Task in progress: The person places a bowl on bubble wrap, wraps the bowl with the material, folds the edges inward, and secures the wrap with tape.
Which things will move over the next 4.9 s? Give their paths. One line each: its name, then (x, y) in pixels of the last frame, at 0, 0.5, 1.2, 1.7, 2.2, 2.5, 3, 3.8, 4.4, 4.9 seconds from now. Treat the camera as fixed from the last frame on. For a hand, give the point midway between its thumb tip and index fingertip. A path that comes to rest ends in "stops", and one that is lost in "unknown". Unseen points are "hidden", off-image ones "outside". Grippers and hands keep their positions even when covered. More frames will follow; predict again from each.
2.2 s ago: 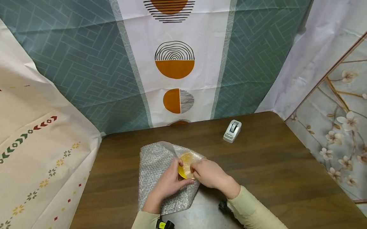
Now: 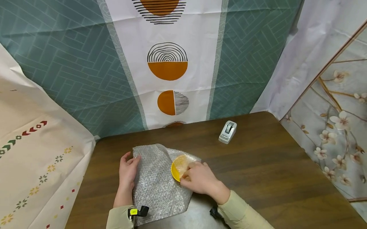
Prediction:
bubble wrap sheet: (162, 181) (163, 181) (162, 181) (162, 181) (162, 181) (163, 181) (165, 181) (170, 185) (173, 185) (174, 183)
left hand: (132, 154) (138, 154) (138, 154) (142, 155) (143, 156) (145, 158) (152, 160) (168, 168) (175, 173) (177, 177)
right hand: (180, 180) (180, 181) (179, 180) (179, 183) (180, 183) (180, 183) (181, 183) (179, 181) (184, 175) (191, 167)

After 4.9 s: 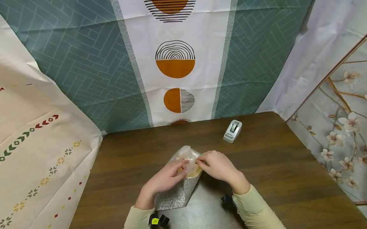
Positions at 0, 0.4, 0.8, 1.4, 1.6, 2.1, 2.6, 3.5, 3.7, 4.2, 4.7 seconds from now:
left hand: (182, 174) (185, 178) (184, 179) (183, 177) (182, 173) (152, 172) (146, 184) (142, 184) (142, 184) (137, 184) (145, 182)
right hand: (196, 164) (192, 163) (192, 169) (189, 174) (188, 175) (184, 178) stops

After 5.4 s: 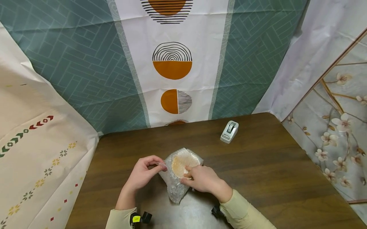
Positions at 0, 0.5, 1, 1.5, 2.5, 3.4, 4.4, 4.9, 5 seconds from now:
bubble wrap sheet: (179, 173) (181, 172) (183, 171) (183, 170) (184, 169) (186, 168) stops
yellow bowl: (183, 165) (183, 165) (185, 165) (186, 165) (188, 165) (189, 163) stops
left hand: (162, 166) (170, 164) (174, 162) (180, 166) (187, 173) (190, 176) (185, 173) stops
right hand: (180, 180) (180, 180) (182, 182) (185, 184) (194, 168) (194, 161) (228, 137) (226, 134) (225, 134)

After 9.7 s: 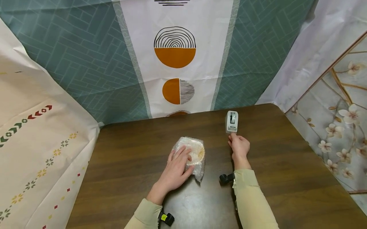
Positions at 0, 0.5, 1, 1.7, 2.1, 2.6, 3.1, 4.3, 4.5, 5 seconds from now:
piece of clear tape: hidden hidden hidden (234, 136) (234, 136) (235, 141) (230, 142) (196, 149) stops
right hand: (230, 136) (232, 135) (234, 133) (235, 139) (235, 141) (236, 143) (232, 145) (197, 151) stops

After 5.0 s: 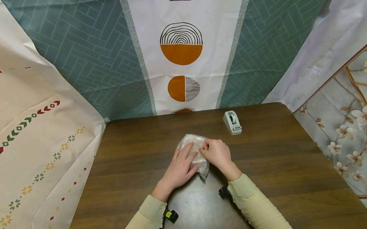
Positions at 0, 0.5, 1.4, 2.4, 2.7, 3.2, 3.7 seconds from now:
right hand: (202, 151) (202, 152) (202, 152) (206, 148) (205, 147) (204, 146) (208, 145)

